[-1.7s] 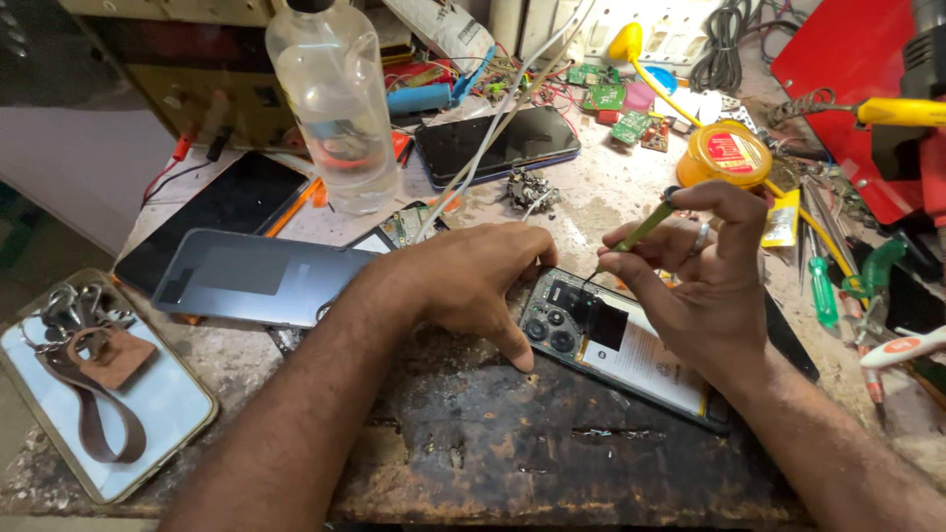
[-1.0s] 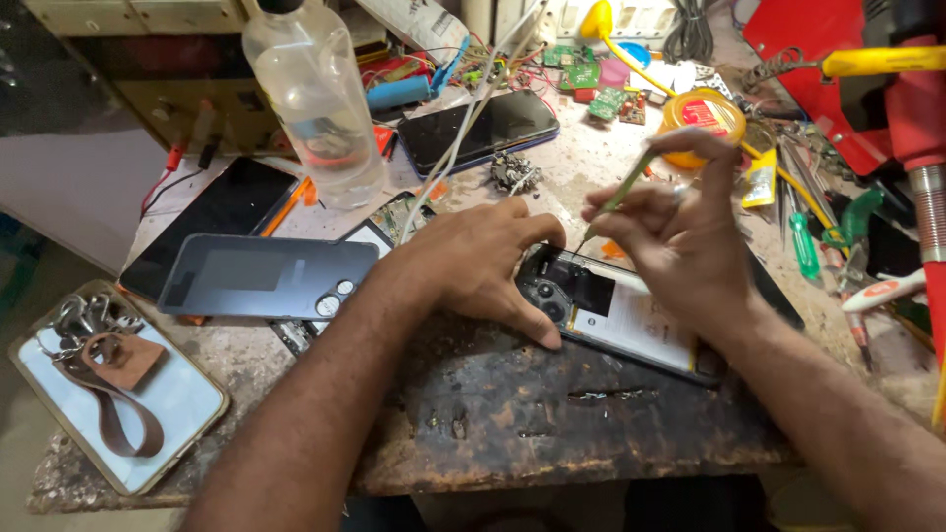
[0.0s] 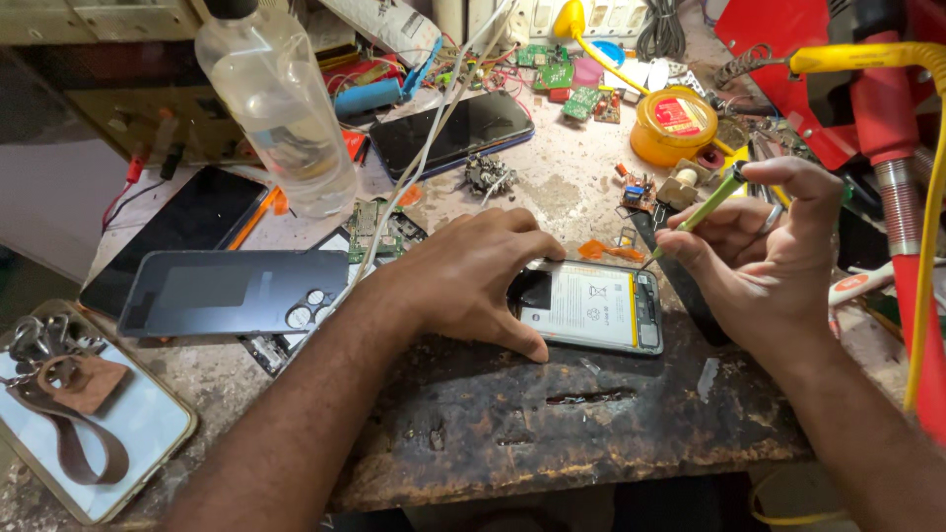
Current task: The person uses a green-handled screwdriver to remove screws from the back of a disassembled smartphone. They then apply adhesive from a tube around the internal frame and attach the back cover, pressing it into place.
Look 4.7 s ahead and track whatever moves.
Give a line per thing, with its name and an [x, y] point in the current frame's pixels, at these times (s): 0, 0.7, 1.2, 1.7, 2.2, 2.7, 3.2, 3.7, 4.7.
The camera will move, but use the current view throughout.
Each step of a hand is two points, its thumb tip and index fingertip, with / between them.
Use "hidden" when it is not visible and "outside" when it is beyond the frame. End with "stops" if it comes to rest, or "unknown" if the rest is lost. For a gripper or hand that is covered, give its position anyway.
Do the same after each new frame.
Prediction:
green-handled screwdriver: [698, 216] [670, 222] [708, 238] [690, 243] [708, 249] [782, 221] [722, 294] hidden hidden
opened smartphone with exposed battery: [569, 304] [573, 303] [573, 309] [574, 308] [577, 313] [571, 293] [561, 291] [561, 291] [578, 288]
left hand: [535, 360]/[558, 253] [538, 360]/[556, 254] [539, 366]/[558, 257] [541, 365]/[557, 253] [545, 371]/[564, 262] [546, 358]/[552, 244] [498, 331]/[493, 216] [456, 161]/[452, 118] [516, 359]/[518, 229]
right hand: [668, 241]/[751, 187] [657, 244]/[708, 185] [678, 255]/[763, 205] [663, 275]/[732, 209] [673, 276]/[748, 213] [733, 238]/[861, 174] [715, 305]/[725, 289] [655, 264]/[664, 239] [617, 323]/[650, 217]

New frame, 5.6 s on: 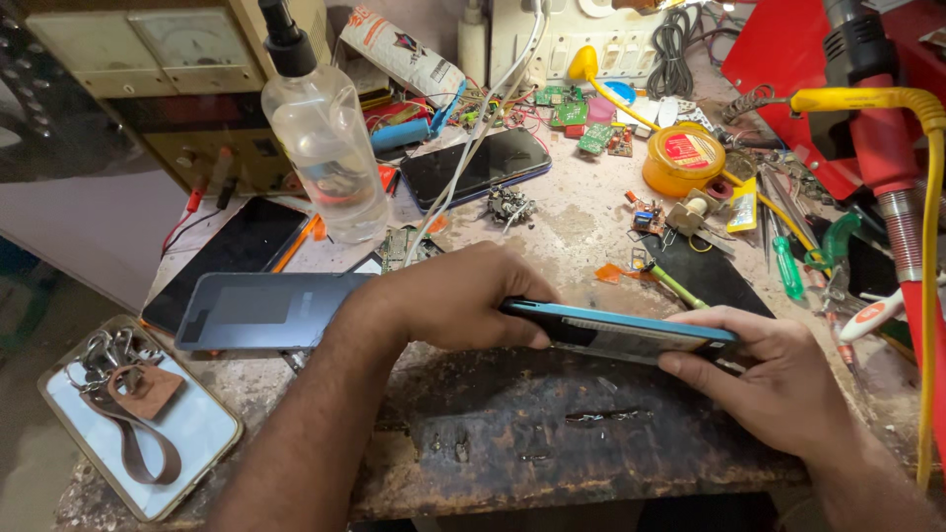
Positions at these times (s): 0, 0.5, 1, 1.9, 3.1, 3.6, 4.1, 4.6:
opened smartphone with exposed battery: [621, 331] [617, 318] [623, 261] [600, 274] [569, 311] [585, 314] [594, 310] [581, 310]
left hand: [534, 348]/[552, 329] [553, 315]/[557, 287] [601, 269]/[566, 161] [613, 252]/[600, 217] [524, 373]/[500, 270] [609, 382]/[586, 275] [576, 378]/[571, 332] [601, 381]/[607, 261]
right hand: [671, 365]/[667, 331] [671, 353]/[667, 302] [668, 299]/[647, 274] [632, 301]/[595, 294] [613, 355]/[592, 308] [627, 347]/[682, 295] [628, 345]/[618, 315] [636, 353]/[627, 341]

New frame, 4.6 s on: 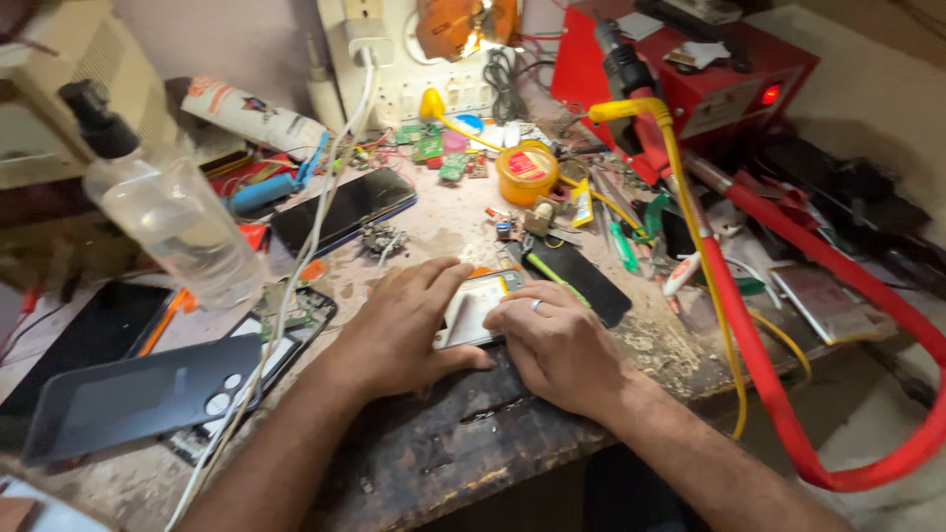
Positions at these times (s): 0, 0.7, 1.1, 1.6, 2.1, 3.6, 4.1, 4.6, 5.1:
green and white adhesive tube: hidden hidden hidden [879, 176] [504, 199] [482, 159] [477, 177] [486, 181] [491, 185]
small black tube cap: hidden hidden hidden [788, 159] [408, 229] [405, 220] [367, 266] hidden hidden
left hand: [485, 366]/[469, 262] [480, 366]/[473, 265] [481, 363]/[469, 260] [482, 322]/[457, 242] [434, 246]/[431, 200] [402, 205]/[415, 228] [358, 254]/[354, 215] [389, 282]/[391, 270] [401, 286]/[400, 291]
right hand: [506, 333]/[494, 324] [558, 322]/[556, 306] [818, 234]/[850, 245] [874, 207]/[905, 190] [566, 156]/[565, 140] [464, 171]/[454, 180] [450, 213]/[447, 206] [455, 205]/[456, 210] [459, 198]/[463, 200]

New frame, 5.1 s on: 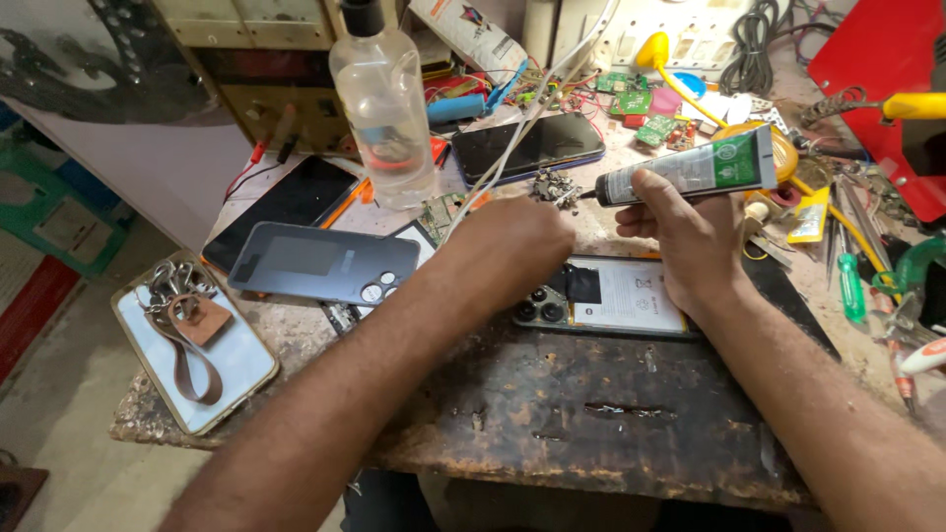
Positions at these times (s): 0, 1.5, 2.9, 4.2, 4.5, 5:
left hand: [540, 252]/[537, 256] [544, 257]/[535, 263] [531, 255]/[528, 257] [538, 249]/[536, 241] [491, 272]/[472, 258] [529, 257]/[528, 259]
right hand: [641, 176]/[641, 178] [633, 183]/[634, 187] [627, 184]/[632, 189] [626, 184]/[632, 191] [621, 186]/[627, 194] [619, 187]/[625, 195]

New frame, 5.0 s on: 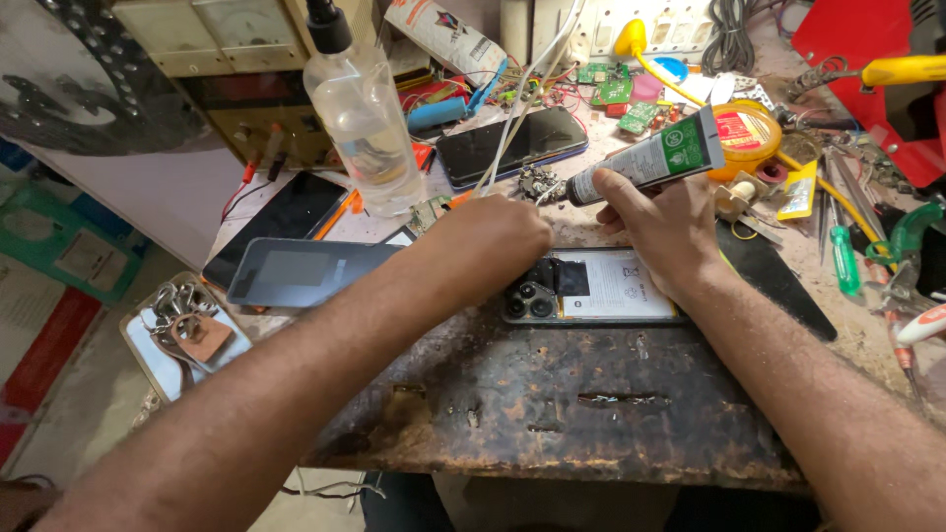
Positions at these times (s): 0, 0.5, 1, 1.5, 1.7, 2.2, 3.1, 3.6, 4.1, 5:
green and white adhesive tube: [647, 163] [642, 165] [645, 165] [645, 166] [644, 164] [646, 164] [788, 95] [803, 95] [774, 105] [680, 167]
left hand: [516, 252]/[516, 254] [533, 248]/[523, 238] [487, 245]/[480, 223] [524, 261]/[531, 252] [522, 252]/[525, 246] [490, 195]/[475, 193] [505, 367]/[460, 295] [509, 329]/[508, 315] [489, 328]/[514, 308] [496, 314]/[500, 318]
right hand: [598, 177]/[606, 184] [597, 180]/[605, 189] [599, 179]/[606, 186] [598, 179]/[605, 189] [597, 180]/[603, 192] [599, 178]/[606, 186] [825, 70]/[772, 100] [815, 70]/[774, 95] [756, 91]/[729, 94] [658, 164]/[636, 168]

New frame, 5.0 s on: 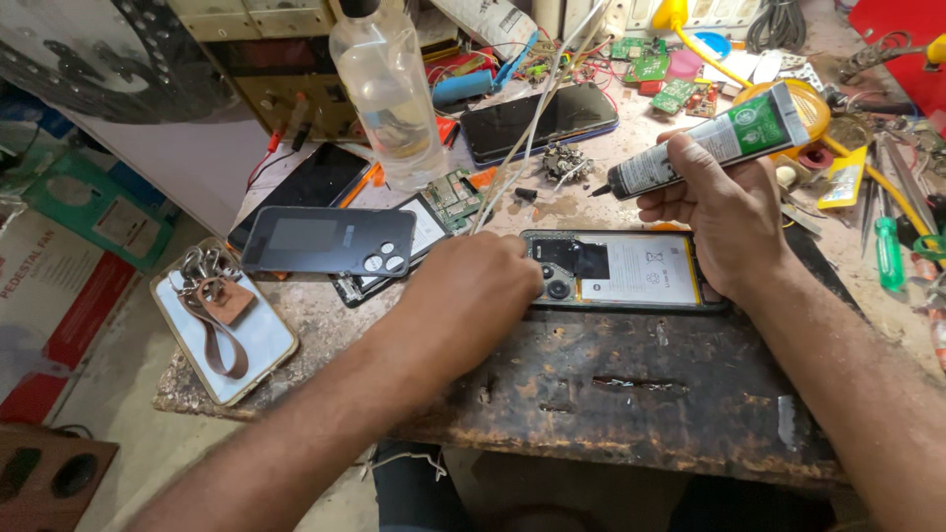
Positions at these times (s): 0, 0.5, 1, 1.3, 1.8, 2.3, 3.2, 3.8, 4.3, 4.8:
green and white adhesive tube: [707, 148] [723, 134] [629, 186] [621, 189] [619, 192] [622, 190] [626, 202] stops
left hand: [506, 291]/[510, 295] [496, 285]/[481, 266] [539, 347]/[478, 201] [539, 340]/[477, 201] [540, 336]/[482, 201] [545, 327]/[489, 181] [534, 316]/[486, 184] [534, 317]/[486, 185] [526, 315]/[488, 189] [516, 313]/[487, 189]
right hand: [684, 143]/[660, 148] [692, 139]/[668, 138] [591, 209]/[595, 207] [584, 208]/[587, 192] [583, 212]/[586, 196] [586, 211]/[589, 196] [589, 224]/[593, 212] stops

